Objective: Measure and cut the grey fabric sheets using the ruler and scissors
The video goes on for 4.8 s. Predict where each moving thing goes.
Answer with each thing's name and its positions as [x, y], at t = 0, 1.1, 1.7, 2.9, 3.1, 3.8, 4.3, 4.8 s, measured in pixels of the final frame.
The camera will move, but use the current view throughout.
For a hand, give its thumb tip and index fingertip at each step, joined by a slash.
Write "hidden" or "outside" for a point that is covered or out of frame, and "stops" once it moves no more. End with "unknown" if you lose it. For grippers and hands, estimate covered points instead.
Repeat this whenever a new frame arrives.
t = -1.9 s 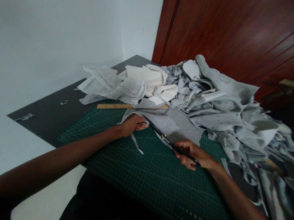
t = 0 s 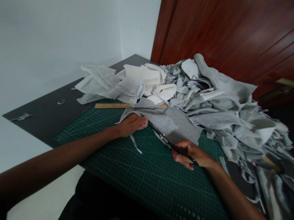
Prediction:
black scissors: [164, 139] [164, 139] [164, 139] [170, 143] [172, 145] [174, 143] [171, 141] [173, 139]
thin grey fabric strip: [134, 142] [134, 142] [134, 142] [135, 147] [135, 148] [135, 147] [135, 148] [134, 145]
left hand: [150, 119]/[137, 128] [150, 119]/[137, 129] [151, 119]/[137, 129] [153, 131]/[147, 143] [154, 135]/[151, 146] [159, 121]/[157, 137] [158, 121]/[153, 137] [146, 105]/[155, 132]
right hand: [173, 161]/[177, 160] [172, 160]/[178, 160] [172, 161]/[178, 161] [202, 160]/[185, 169] [203, 163]/[188, 169] [207, 159]/[189, 167] [193, 158]/[184, 165] [195, 155]/[187, 163]

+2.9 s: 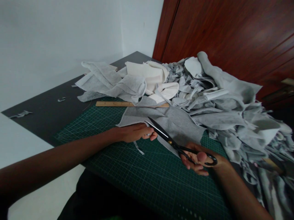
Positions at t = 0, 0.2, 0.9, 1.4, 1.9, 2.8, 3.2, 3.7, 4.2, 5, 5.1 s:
black scissors: [173, 143] [174, 145] [177, 143] [174, 141] [176, 139] [181, 156] [178, 148] [174, 141] [172, 140] [173, 146] [174, 147]
grey fabric sheet: [165, 121] [165, 122] [166, 121] [166, 121] [168, 120] [171, 121] [171, 122] [173, 121] [173, 121] [168, 122] [168, 123]
thin grey fabric strip: [137, 146] [136, 148] [137, 147] [137, 147] [136, 145] [132, 140] [130, 138] [130, 139] [129, 140] [132, 147] [133, 149]
left hand: [156, 130]/[149, 142] [156, 134]/[153, 146] [161, 120]/[159, 136] [161, 121]/[155, 136] [149, 104]/[157, 132] unknown
right hand: [207, 161]/[188, 170] [208, 164]/[190, 170] [212, 160]/[192, 167] [197, 159]/[187, 166] [199, 156]/[190, 164] [219, 178]/[197, 181] [208, 168]/[190, 171] [199, 163]/[183, 165] [199, 162]/[180, 164] [207, 170]/[184, 169] [208, 171]/[186, 171]

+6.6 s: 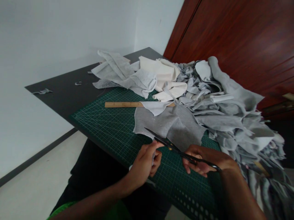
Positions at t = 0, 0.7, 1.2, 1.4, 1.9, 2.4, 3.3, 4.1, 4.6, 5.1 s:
black scissors: [174, 149] [174, 155] [172, 154] [171, 154] [171, 153] [171, 153] [171, 153] [170, 153] stops
grey fabric sheet: [169, 123] [166, 127] stops
thin grey fabric strip: [153, 158] [152, 147] [151, 146] [151, 146] [151, 146] [151, 147] [151, 148] [142, 159] [136, 155] [136, 155]
left hand: [161, 140]/[158, 159] [159, 152]/[155, 167] [159, 154]/[155, 169] [159, 153]/[155, 168] [158, 154]/[157, 170] [159, 154]/[158, 169] [160, 155]/[157, 170] [140, 143]/[144, 154] [137, 127]/[138, 138] [135, 131]/[132, 139]
right hand: [196, 174]/[189, 175] [189, 175]/[192, 179] [196, 177]/[190, 178] [196, 180]/[189, 178] [195, 178]/[188, 177] [195, 179]/[191, 176] [195, 173]/[191, 175] [188, 172]/[189, 175] [186, 171]/[188, 176] [185, 172]/[186, 175]

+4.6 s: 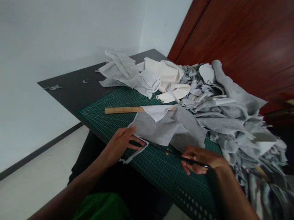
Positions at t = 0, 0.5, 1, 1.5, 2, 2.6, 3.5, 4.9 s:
black scissors: [170, 153] [169, 152] [168, 152] [168, 152] [167, 152] [167, 152] [167, 152] [164, 150]
left hand: [141, 125]/[141, 135] [139, 128]/[136, 136] [139, 130]/[137, 137] [139, 129]/[136, 137] [138, 129]/[135, 138] [137, 129]/[135, 137] [138, 130]/[136, 139] [137, 128]/[136, 138]
right hand: [186, 170]/[188, 175] [186, 170]/[186, 174] [187, 171]/[185, 174] [183, 167]/[185, 174] [184, 168]/[184, 174] [185, 173]/[184, 173] [182, 173]/[181, 177] [181, 166]/[179, 174]

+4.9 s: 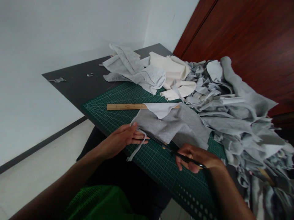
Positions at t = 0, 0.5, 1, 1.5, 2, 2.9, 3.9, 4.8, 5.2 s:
thin grey fabric strip: [140, 146] [140, 146] [140, 146] [140, 146] [139, 147] [139, 146] [136, 145] [135, 143] [134, 140]
left hand: [141, 124]/[140, 134] [141, 125]/[140, 135] [141, 125]/[141, 135] [141, 125]/[141, 135] [139, 124]/[140, 134] [140, 124]/[139, 134] [140, 123]/[145, 133] [142, 120]/[149, 128] [144, 118]/[152, 126]
right hand: [184, 164]/[181, 172] [183, 167]/[180, 172] [182, 167]/[180, 171] [180, 168]/[180, 171] [181, 166]/[181, 171] [180, 170]/[182, 172] [182, 165]/[182, 172] stops

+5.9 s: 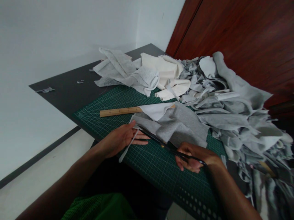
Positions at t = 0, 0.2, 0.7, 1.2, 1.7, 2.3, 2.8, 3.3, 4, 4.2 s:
black scissors: [166, 145] [165, 145] [162, 145] [160, 145] [159, 144] [159, 144] [160, 143] [159, 143] [154, 141] [155, 138]
left hand: [138, 122]/[147, 130] [137, 121]/[147, 130] [141, 132]/[147, 129] [141, 132]/[149, 125] [142, 134]/[148, 127] [142, 133]/[146, 136] [142, 132]/[143, 139] [143, 132]/[146, 138] [142, 133]/[144, 140] [141, 131]/[145, 135]
right hand: [180, 163]/[181, 171] [179, 166]/[180, 170] [180, 169]/[177, 169] [179, 167]/[175, 168] [174, 168]/[175, 167] [171, 165]/[174, 166] [174, 163]/[175, 165] [175, 164]/[177, 164] [164, 160]/[167, 161] [162, 158]/[166, 159]

